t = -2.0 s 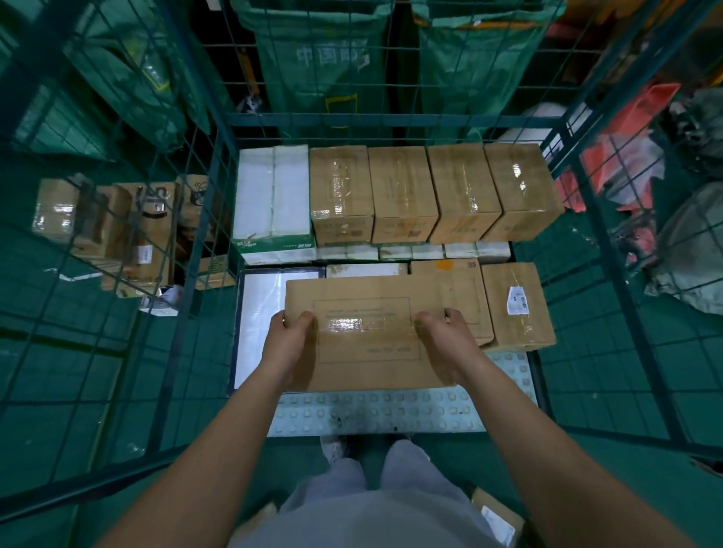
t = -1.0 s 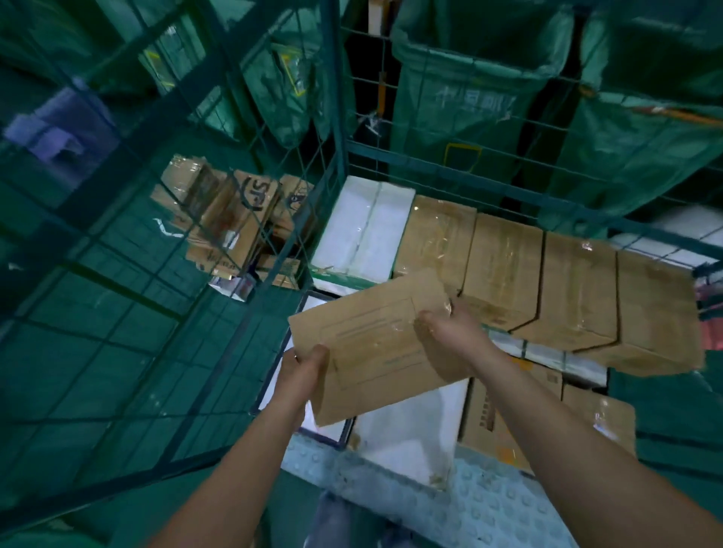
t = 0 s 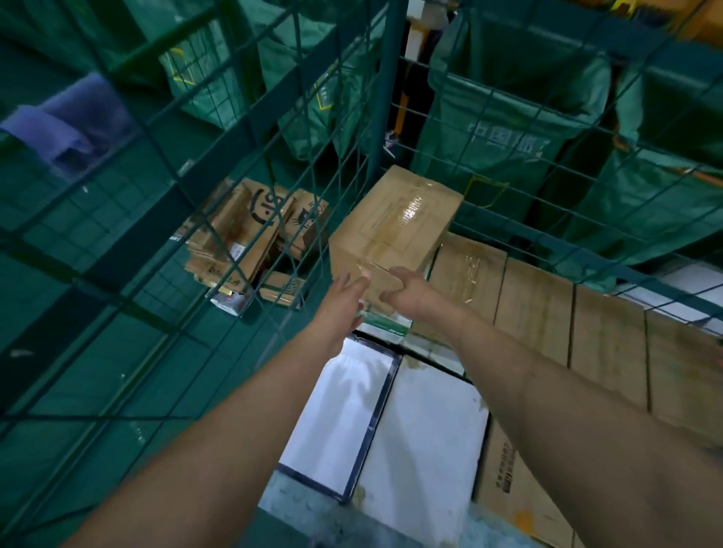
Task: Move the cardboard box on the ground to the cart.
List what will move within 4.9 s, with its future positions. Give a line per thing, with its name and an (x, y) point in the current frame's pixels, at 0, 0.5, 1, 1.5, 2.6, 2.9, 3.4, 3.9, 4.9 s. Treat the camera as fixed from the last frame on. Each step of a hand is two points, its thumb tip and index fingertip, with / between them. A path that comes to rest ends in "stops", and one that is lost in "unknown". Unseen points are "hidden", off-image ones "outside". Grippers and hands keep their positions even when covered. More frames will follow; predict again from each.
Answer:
plain brown cardboard box with clear tape: (395, 229) (416, 251) (416, 251) hidden hidden hidden hidden hidden hidden
left hand: (369, 276)/(351, 272) (352, 402)/(343, 385) outside outside unknown
right hand: (379, 294)/(391, 267) (368, 403)/(368, 384) outside outside unknown

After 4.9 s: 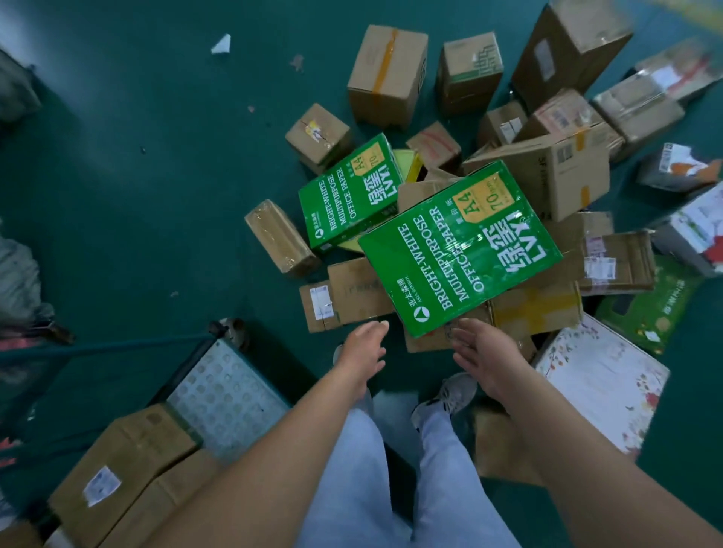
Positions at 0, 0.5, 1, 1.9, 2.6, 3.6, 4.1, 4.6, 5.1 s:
SF Express box with orange tape stripe: (387, 75) (387, 75) (387, 75) (387, 75) (387, 75) (387, 75) (387, 75) (395, 74) outside
left hand: (386, 323)/(383, 323) (368, 260)/(368, 262) (336, 213)/(343, 217) (111, 19)/(135, 41) outside outside outside (375, 34)/(377, 31) outside
right hand: (465, 324)/(458, 325) (423, 276)/(421, 277) (392, 217)/(392, 220) (188, 47)/(197, 59) outside outside (354, 33)/(354, 41) (361, 74)/(359, 99) outside/(337, 3)

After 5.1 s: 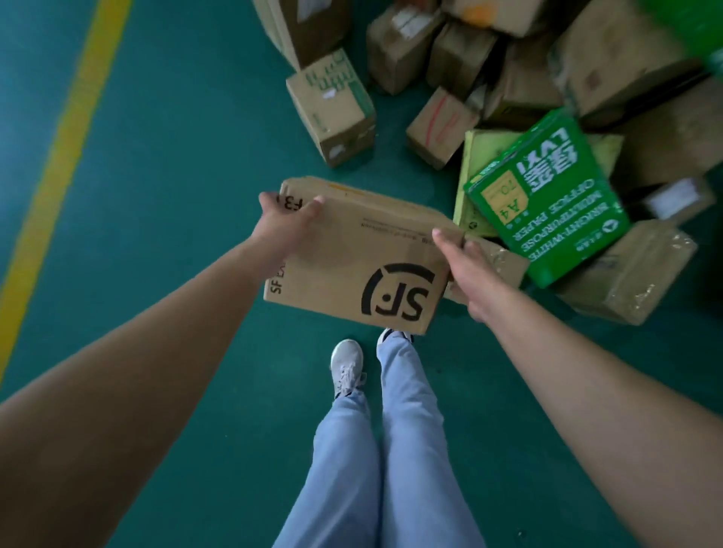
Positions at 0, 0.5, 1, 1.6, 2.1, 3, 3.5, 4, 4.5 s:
SF Express box with orange tape stripe: (359, 258) (662, 534) outside hidden hidden hidden hidden outside outside
right hand: (433, 222)/(445, 237) outside unknown

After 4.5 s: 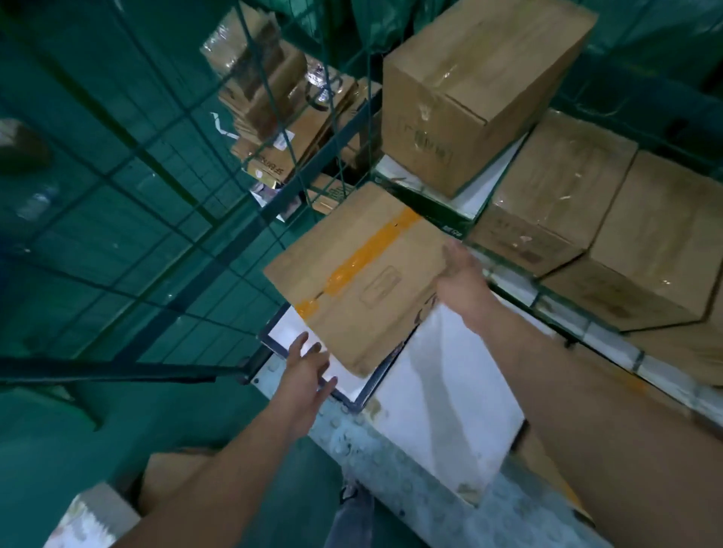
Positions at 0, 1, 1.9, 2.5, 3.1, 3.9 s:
SF Express box with orange tape stripe: (361, 277) (360, 245) outside hidden hidden hidden
left hand: (329, 358)/(314, 338) (335, 304)/(314, 310) outside outside outside outside
right hand: (437, 283)/(438, 246) (395, 275)/(429, 248) outside outside outside outside

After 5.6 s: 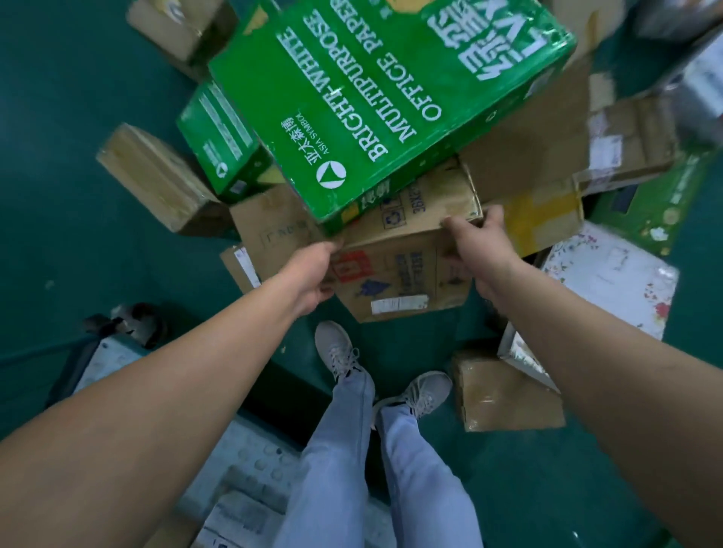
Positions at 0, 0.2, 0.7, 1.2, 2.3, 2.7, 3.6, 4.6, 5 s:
cardboard box with red and blue print: (401, 249) (357, 149) hidden hidden hidden hidden outside outside hidden
green A4 office paper box: (390, 96) outside outside stops
left hand: (343, 242)/(346, 252) (294, 184)/(291, 195) outside unknown
right hand: (444, 215)/(468, 211) (439, 132)/(469, 133) unknown

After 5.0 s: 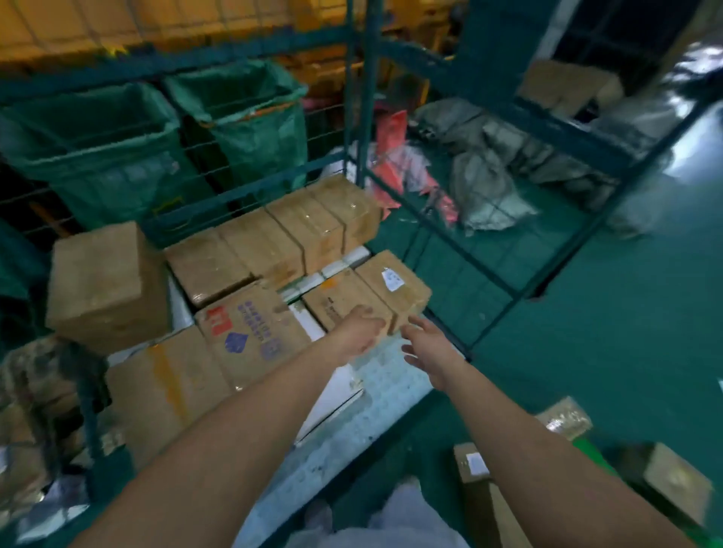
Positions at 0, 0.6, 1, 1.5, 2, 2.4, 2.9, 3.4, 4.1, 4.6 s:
left hand: (381, 325)/(375, 313) (691, 442)/(665, 426) outside outside outside outside outside outside outside outside
right hand: (401, 326)/(406, 320) outside/(712, 484) outside outside outside outside outside outside outside outside

